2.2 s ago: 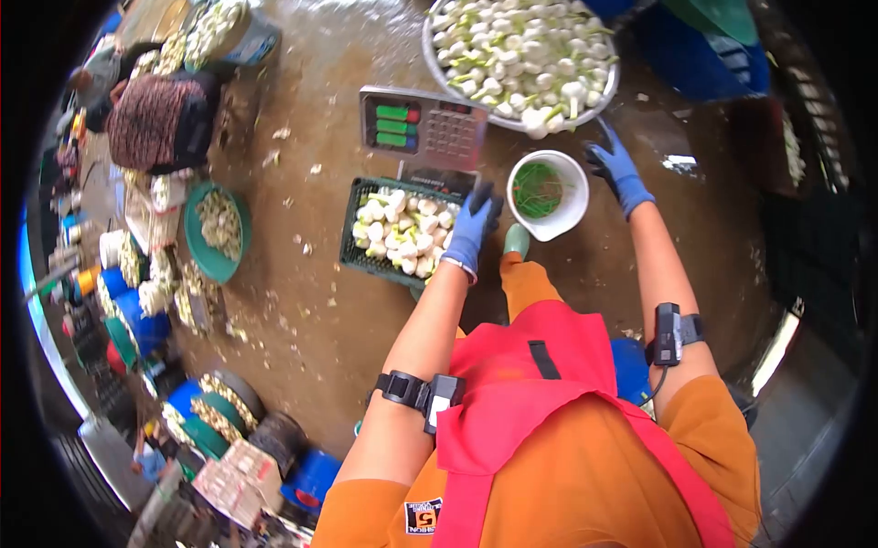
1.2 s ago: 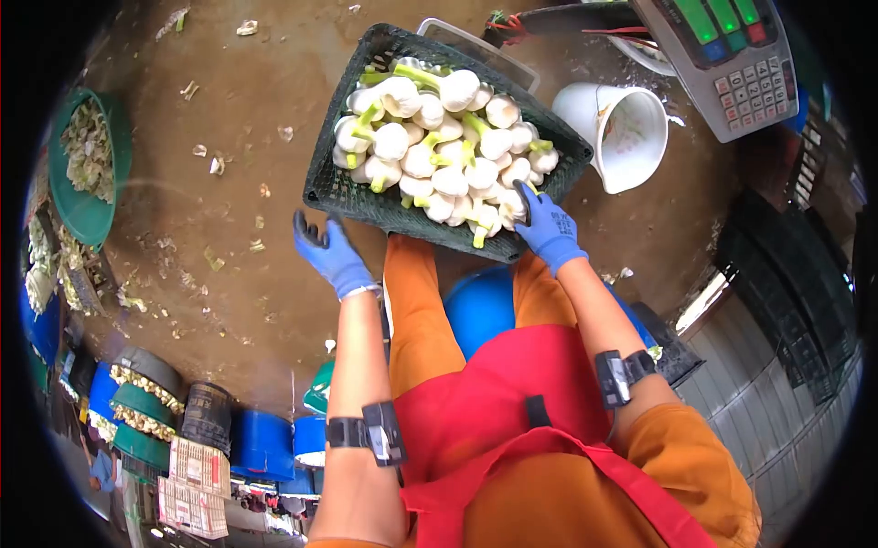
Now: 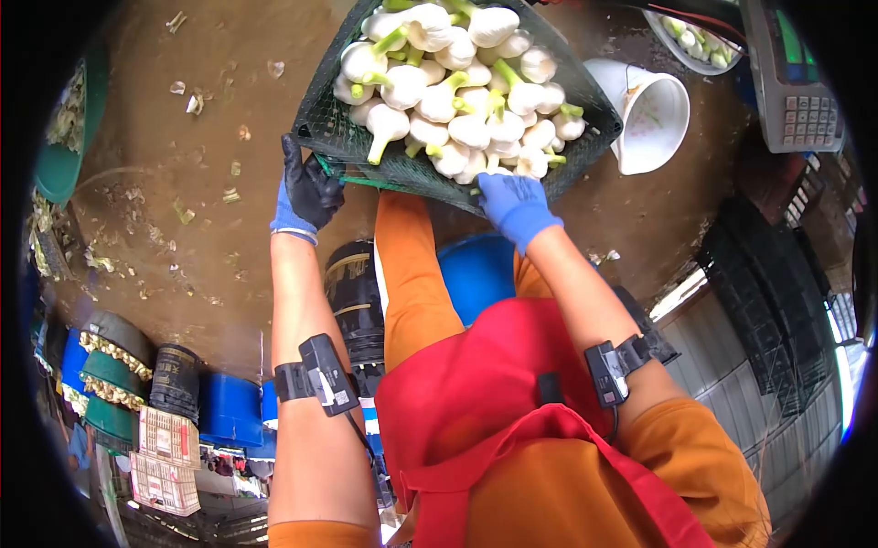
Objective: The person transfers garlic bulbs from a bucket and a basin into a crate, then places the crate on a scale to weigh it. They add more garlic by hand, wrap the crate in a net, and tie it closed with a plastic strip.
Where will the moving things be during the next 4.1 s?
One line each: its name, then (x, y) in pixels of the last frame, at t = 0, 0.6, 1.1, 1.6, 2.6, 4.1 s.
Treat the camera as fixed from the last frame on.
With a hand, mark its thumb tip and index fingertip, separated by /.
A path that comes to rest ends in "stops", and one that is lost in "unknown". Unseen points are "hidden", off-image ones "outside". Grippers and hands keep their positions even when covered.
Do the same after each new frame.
green mesh net bag holding garlic: (453, 107) (455, 109) (434, 110) (456, 112) (460, 120) (504, 116)
left hand: (283, 142)/(334, 143) (283, 131)/(288, 136) (399, 186)/(366, 183) (476, 232)/(473, 229) (509, 260)/(505, 256) (473, 146)/(451, 150)
right hand: (485, 197)/(483, 184) (512, 225)/(509, 202) (581, 190)/(558, 182) (552, 214)/(539, 207) (550, 244)/(539, 246) (631, 134)/(617, 137)

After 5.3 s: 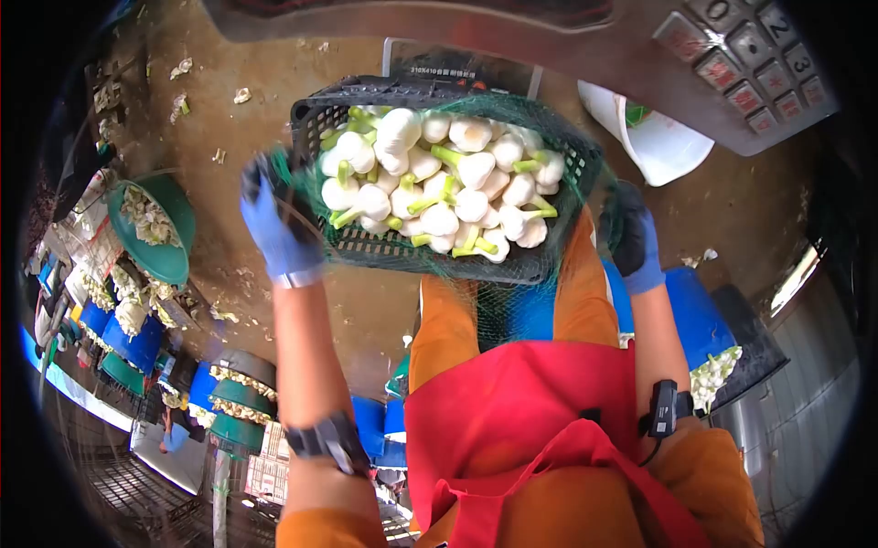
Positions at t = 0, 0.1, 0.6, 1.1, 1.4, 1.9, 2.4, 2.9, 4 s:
green mesh net bag holding garlic: (446, 192) (439, 194) (426, 204) (406, 225) (404, 227) (391, 224) (380, 229) (384, 223) (400, 232)
left hand: (270, 163)/(275, 157) (285, 233)/(288, 230) (339, 289)/(335, 273) (359, 309)/(357, 299) (307, 296)/(276, 288) (321, 311)/(320, 299) (334, 332)/(326, 313) (392, 339)/(398, 315) (438, 286)/(445, 281)
right hand: (604, 209)/(594, 203) (630, 231)/(619, 221) (423, 257)/(408, 267) (448, 351)/(452, 366) (403, 332)/(411, 326) (387, 244)/(394, 230) (378, 251)/(386, 229) (392, 293)/(396, 275) (449, 267)/(431, 227)

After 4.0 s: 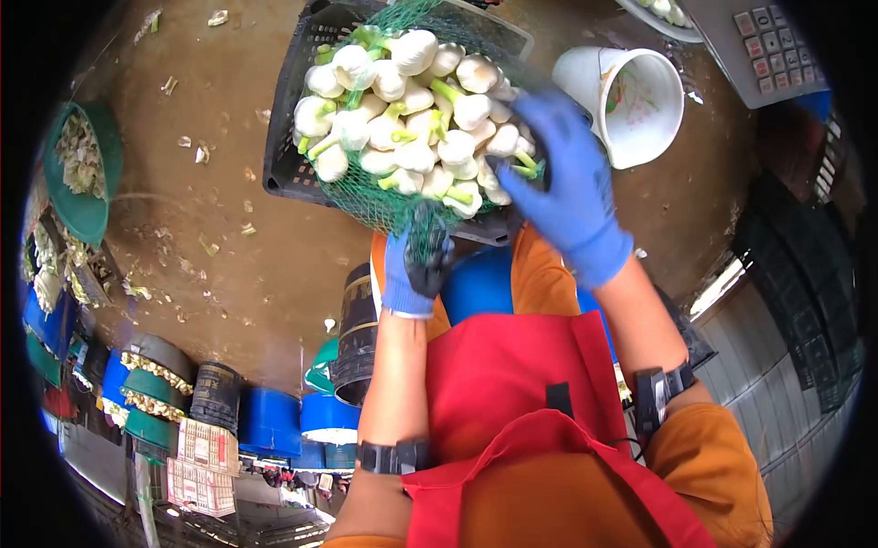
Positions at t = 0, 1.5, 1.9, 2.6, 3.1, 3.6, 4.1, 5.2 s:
green mesh net bag holding garlic: (412, 137) (452, 136) (431, 120) (447, 120) (502, 120) (526, 121) (468, 115) (421, 124)
green plastic tie strip: hidden hidden hidden hidden hidden (636, 85) (544, 47) (392, 142)
left hand: (426, 218)/(435, 214) (426, 189)/(443, 185) (485, 217)/(470, 185) (458, 140)/(483, 161) (452, 139)/(462, 164) (444, 141)/(466, 157) (454, 137)/(470, 175) (463, 138)/(496, 159)
right hand: (493, 162)/(495, 106) (570, 236)/(556, 223) (412, 166)/(435, 136) (465, 214)/(460, 188) (637, 120)/(643, 114) (646, 106)/(639, 101) (549, 140)/(538, 121) (339, 208)/(334, 203)

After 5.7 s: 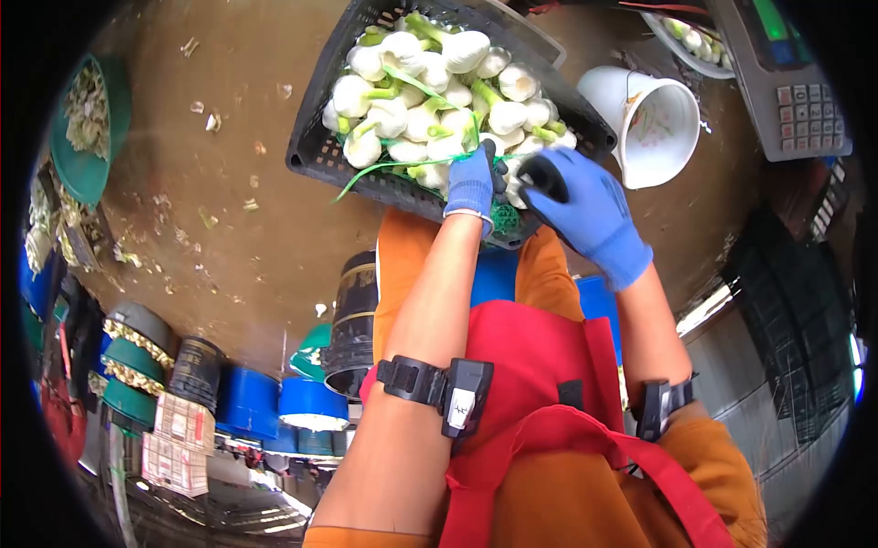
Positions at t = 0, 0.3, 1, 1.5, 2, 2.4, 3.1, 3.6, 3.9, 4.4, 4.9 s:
green mesh net bag holding garlic: (439, 112) (445, 92) (431, 118) (446, 115) (444, 121) (438, 123) (439, 116) (439, 113) (443, 121) (479, 120) (479, 120)
green plastic tie strip: (418, 162) (367, 172) (444, 114) (471, 162) (433, 192) (467, 174) (463, 172) (463, 164) (523, 147) (526, 155) (489, 153)
left hand: (491, 150)/(496, 153) (490, 145)/(502, 139) (501, 151)/(504, 164) (499, 150)/(520, 164) (502, 152)/(514, 180) (503, 163)/(508, 182) (501, 170)/(506, 181) (494, 182)/(487, 173) (504, 182)/(476, 188) (502, 137)/(496, 131) (496, 168)/(498, 155)
right hand: (520, 200)/(521, 178) (387, 144)/(388, 138) (491, 80)/(487, 91) (455, 220)/(443, 222) (542, 179)/(541, 173) (547, 110)/(539, 112) (513, 136)/(512, 138) (480, 168)/(473, 151) (551, 115)/(539, 124) (592, 121)/(577, 107) (513, 162)/(501, 144)

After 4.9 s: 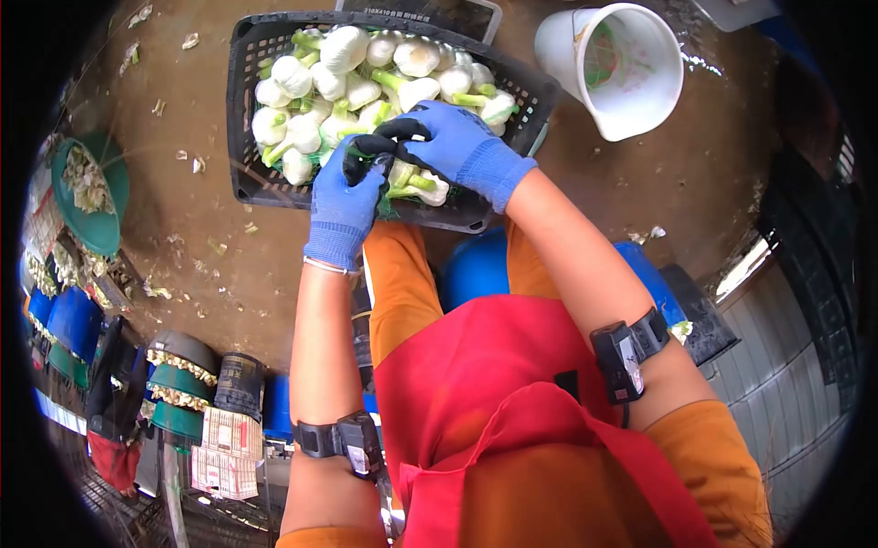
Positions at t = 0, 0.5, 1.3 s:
green plastic tie strip: (384, 144) (376, 123) (378, 129)
left hand: (384, 158)/(385, 144) (377, 129)/(358, 124) (235, 122)/(211, 109)
right hand: (403, 147)/(390, 131) (397, 138)/(397, 126) (535, 150)/(544, 142)

